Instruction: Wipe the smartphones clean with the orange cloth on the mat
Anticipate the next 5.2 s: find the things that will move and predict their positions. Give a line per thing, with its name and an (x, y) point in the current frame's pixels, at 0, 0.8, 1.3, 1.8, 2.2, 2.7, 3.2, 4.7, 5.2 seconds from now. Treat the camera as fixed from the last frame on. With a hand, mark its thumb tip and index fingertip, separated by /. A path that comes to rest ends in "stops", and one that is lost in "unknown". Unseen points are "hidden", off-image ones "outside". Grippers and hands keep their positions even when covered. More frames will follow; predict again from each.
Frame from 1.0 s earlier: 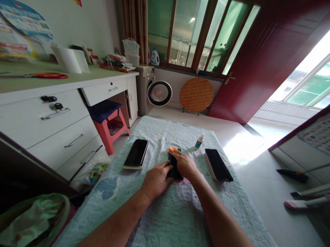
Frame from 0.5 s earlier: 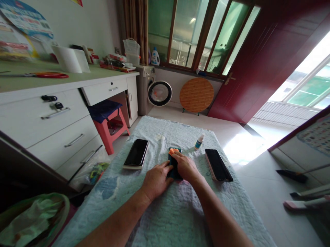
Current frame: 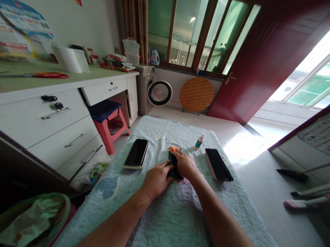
orange cloth: (174, 150) (178, 150) (176, 152) (170, 153) (175, 148) (178, 150) (178, 156) (169, 149) (169, 148)
right hand: (177, 160)/(170, 150) (181, 160)/(174, 149) (179, 162)/(172, 152) (175, 163)/(166, 155) (180, 159)/(172, 148) (183, 159)/(175, 149) (185, 164)/(175, 156) (173, 159)/(165, 150) (170, 158)/(164, 150)

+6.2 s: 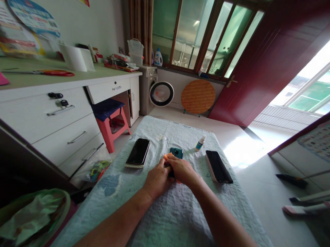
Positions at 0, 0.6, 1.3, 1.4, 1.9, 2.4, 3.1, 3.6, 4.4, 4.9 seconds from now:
orange cloth: (167, 158) (168, 151) (172, 147) (174, 147) (181, 149) (180, 162) (177, 157) (171, 158) (174, 153) (173, 153)
right hand: (170, 170)/(163, 162) (172, 162)/(164, 153) (176, 154)/(169, 149) (178, 155)/(171, 149) (185, 156)/(179, 152) (181, 175)/(179, 169) (179, 170)/(174, 159) (173, 172)/(168, 167) (178, 164)/(170, 158) (179, 163)/(171, 159)

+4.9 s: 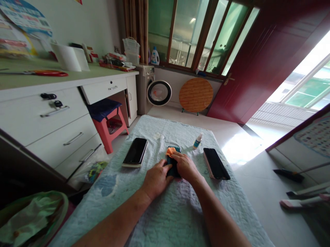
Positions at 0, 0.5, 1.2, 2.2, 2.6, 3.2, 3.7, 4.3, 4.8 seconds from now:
orange cloth: (171, 152) (168, 156) (168, 147) (169, 151) (171, 149) (172, 151) (178, 150) (177, 164) (178, 151)
right hand: (176, 161)/(168, 158) (175, 167)/(165, 163) (172, 155)/(166, 152) (173, 162)/(165, 155) (175, 161)/(168, 157) (174, 165)/(169, 159) (184, 160)/(175, 153) (184, 181)/(171, 166) (182, 163)/(175, 156)

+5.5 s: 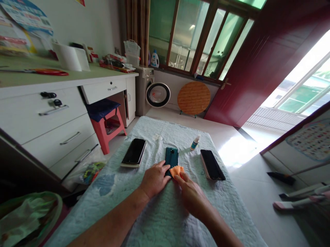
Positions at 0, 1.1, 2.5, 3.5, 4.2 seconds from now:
orange cloth: (177, 172) (170, 166) (170, 160) (169, 163) (168, 164)
left hand: (168, 176)/(170, 166) (168, 176)/(169, 159) stops
right hand: (183, 190)/(172, 179) (174, 178)/(162, 169) (171, 174)/(163, 163) (167, 173)/(160, 168) (172, 175)/(163, 168)

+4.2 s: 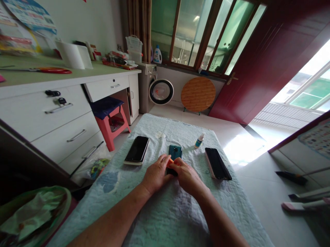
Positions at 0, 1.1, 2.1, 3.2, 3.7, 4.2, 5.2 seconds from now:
orange cloth: (171, 162) (172, 168) (173, 172) (175, 173) (173, 174) (176, 173) (176, 172)
left hand: (171, 174)/(172, 156) (165, 165)/(171, 157) (170, 177)/(174, 163) (165, 171)/(174, 163) stops
right hand: (175, 173)/(166, 166) (178, 175)/(170, 175) (180, 176)/(172, 180) (177, 171)/(178, 175) (170, 172)/(171, 173) (178, 172)/(178, 174) (180, 176)/(179, 174)

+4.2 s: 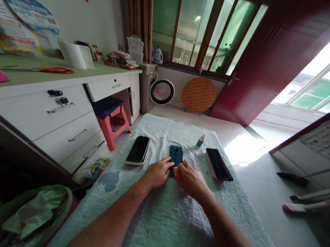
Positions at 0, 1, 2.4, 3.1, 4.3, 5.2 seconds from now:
orange cloth: (177, 174) (177, 173) (179, 172) (185, 171) (180, 187) (192, 178)
right hand: (179, 172)/(179, 174) (181, 176)/(180, 174) (182, 175)/(179, 181) (188, 171)/(184, 173) (174, 174)/(172, 177) (191, 170)/(190, 168)

